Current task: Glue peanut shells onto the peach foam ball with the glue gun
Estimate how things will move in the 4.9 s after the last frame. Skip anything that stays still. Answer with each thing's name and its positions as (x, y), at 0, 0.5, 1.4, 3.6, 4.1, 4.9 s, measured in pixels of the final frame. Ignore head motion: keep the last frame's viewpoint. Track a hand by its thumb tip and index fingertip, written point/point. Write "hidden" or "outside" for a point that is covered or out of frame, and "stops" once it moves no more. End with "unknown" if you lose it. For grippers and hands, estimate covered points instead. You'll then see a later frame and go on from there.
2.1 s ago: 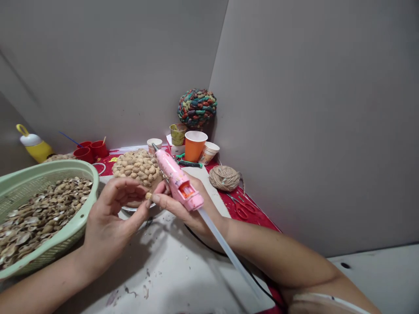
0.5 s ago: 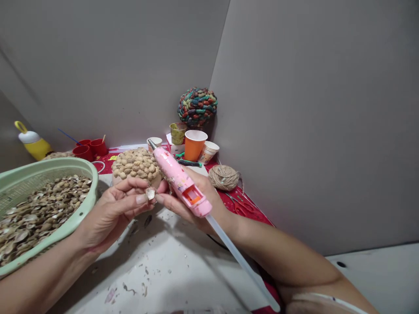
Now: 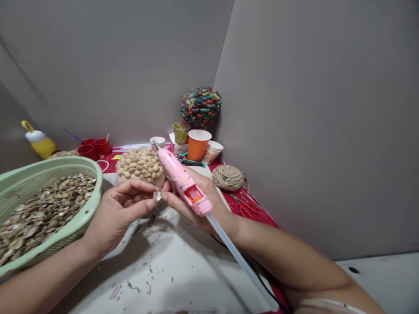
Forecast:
pink hot glue gun: (183, 182) (187, 181) (186, 172) hidden hidden (197, 164)
peanut shell piece: (157, 195) (158, 199) (156, 201) (182, 245) (179, 239) (155, 197)
left hand: (160, 201)/(153, 192) (160, 205)/(151, 188) (157, 205)/(150, 187) (184, 267)/(180, 233) (181, 267)/(179, 230) (154, 197)/(146, 186)
right hand: (161, 199)/(170, 193) (159, 199)/(167, 199) (157, 199)/(166, 201) unknown

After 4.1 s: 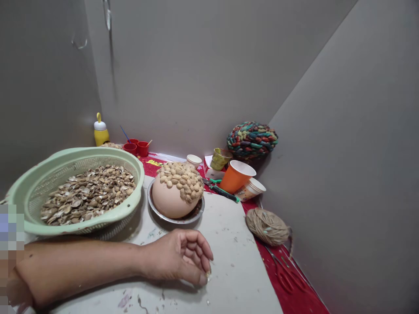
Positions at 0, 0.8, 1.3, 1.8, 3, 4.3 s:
pink hot glue gun: hidden (264, 199) (236, 206) (221, 210) (238, 203) (247, 204)
peanut shell piece: (209, 272) (203, 214) (205, 219) (205, 220) (210, 218) (214, 216)
left hand: (211, 308)/(207, 260) (206, 215)/(193, 199) (210, 224)/(196, 205) (207, 226)/(195, 205) (212, 219)/(198, 201) (217, 223)/(200, 212)

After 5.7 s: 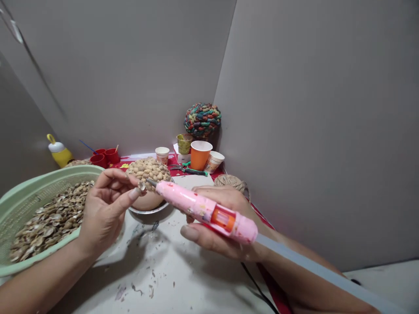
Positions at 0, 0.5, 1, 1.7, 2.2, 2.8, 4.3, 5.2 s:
pink hot glue gun: (203, 210) (195, 233) (195, 230) (194, 228) (193, 228) (194, 227) (187, 224) (211, 152)
peanut shell piece: (142, 187) (138, 192) (139, 191) (138, 190) (137, 189) (136, 188) (136, 186) (118, 177)
left hand: (142, 189)/(127, 181) (139, 197)/(122, 187) (138, 201)/(122, 190) (137, 200)/(121, 187) (135, 196)/(117, 186) (135, 195)/(117, 185) (134, 191)/(118, 181) (116, 183)/(96, 176)
right hand: (178, 234)/(198, 233) (169, 248)/(199, 241) (169, 244)/(199, 237) (169, 239)/(199, 236) (169, 237)/(197, 237) (169, 236)/(199, 237) (169, 233)/(194, 234) (182, 161)/(173, 148)

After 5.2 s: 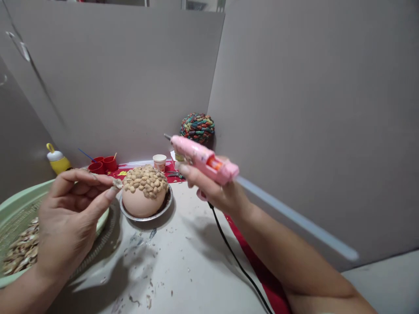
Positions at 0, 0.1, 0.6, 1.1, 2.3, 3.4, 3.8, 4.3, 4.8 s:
pink hot glue gun: (203, 160) (192, 140) (157, 154) (158, 157) (156, 158) (154, 162) (146, 174) stops
peanut shell piece: (118, 184) (123, 187) (138, 191) (140, 191) (140, 188) (136, 186) (136, 187) (133, 189) hidden
left hand: (115, 190)/(97, 183) (122, 195)/(107, 188) (136, 194)/(137, 193) (140, 195)/(140, 195) (141, 192)/(141, 191) (137, 190)/(136, 189) (137, 191)/(138, 189) (137, 190)/(128, 172) (139, 189)/(130, 170)
right hand: (177, 168)/(169, 157) (168, 149)/(162, 139) (146, 163)/(154, 168) (149, 167)/(154, 169) (149, 167)/(154, 169) (144, 173)/(156, 172) (142, 188)/(147, 179) stops

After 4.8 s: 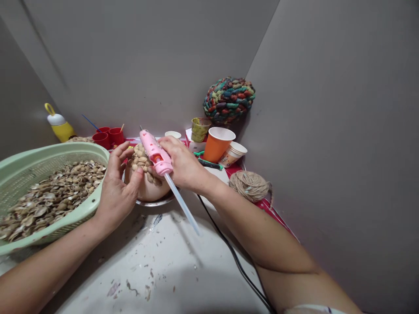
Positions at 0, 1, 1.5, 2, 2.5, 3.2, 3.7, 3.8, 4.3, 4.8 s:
pink hot glue gun: (155, 154) (155, 153) (154, 152) (155, 152) (158, 150) (152, 156) (157, 150) (163, 143) (258, 54) (238, 150)
left hand: (143, 169)/(133, 144) (144, 168)/(134, 150) (147, 170)/(137, 149) (144, 172)/(135, 150) (145, 172)/(134, 148) (147, 178)/(135, 149) (145, 185)/(133, 149) (145, 185)/(131, 149) (46, 164)/(38, 131) (186, 262)/(179, 269)
right hand: (148, 170)/(153, 159) (148, 170)/(154, 159) (148, 165)/(154, 157) (148, 167)/(156, 159) (145, 164)/(158, 160) (149, 168)/(151, 156) (143, 167)/(157, 159) (144, 160)/(163, 156) (208, 68)/(204, 91) (194, 157)/(201, 167)

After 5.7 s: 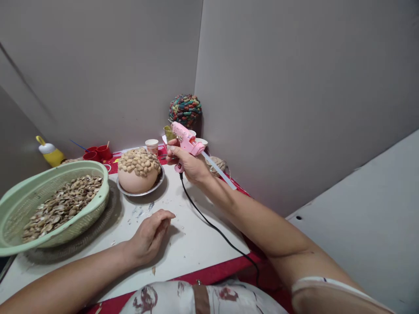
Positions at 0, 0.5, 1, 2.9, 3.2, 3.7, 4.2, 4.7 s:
pink hot glue gun: (185, 140) (170, 116) (182, 130) hidden (163, 166) (163, 164) (187, 142) (175, 149)
left hand: (164, 223)/(173, 221) (174, 220)/(178, 221) (160, 210)/(167, 206) (149, 179)/(150, 174) (148, 179)/(154, 176) (134, 176)/(135, 190) (140, 224)/(145, 224) (77, 178)/(66, 184)
right hand: (166, 146)/(169, 144) (150, 123)/(155, 123) (164, 137)/(168, 135) unknown

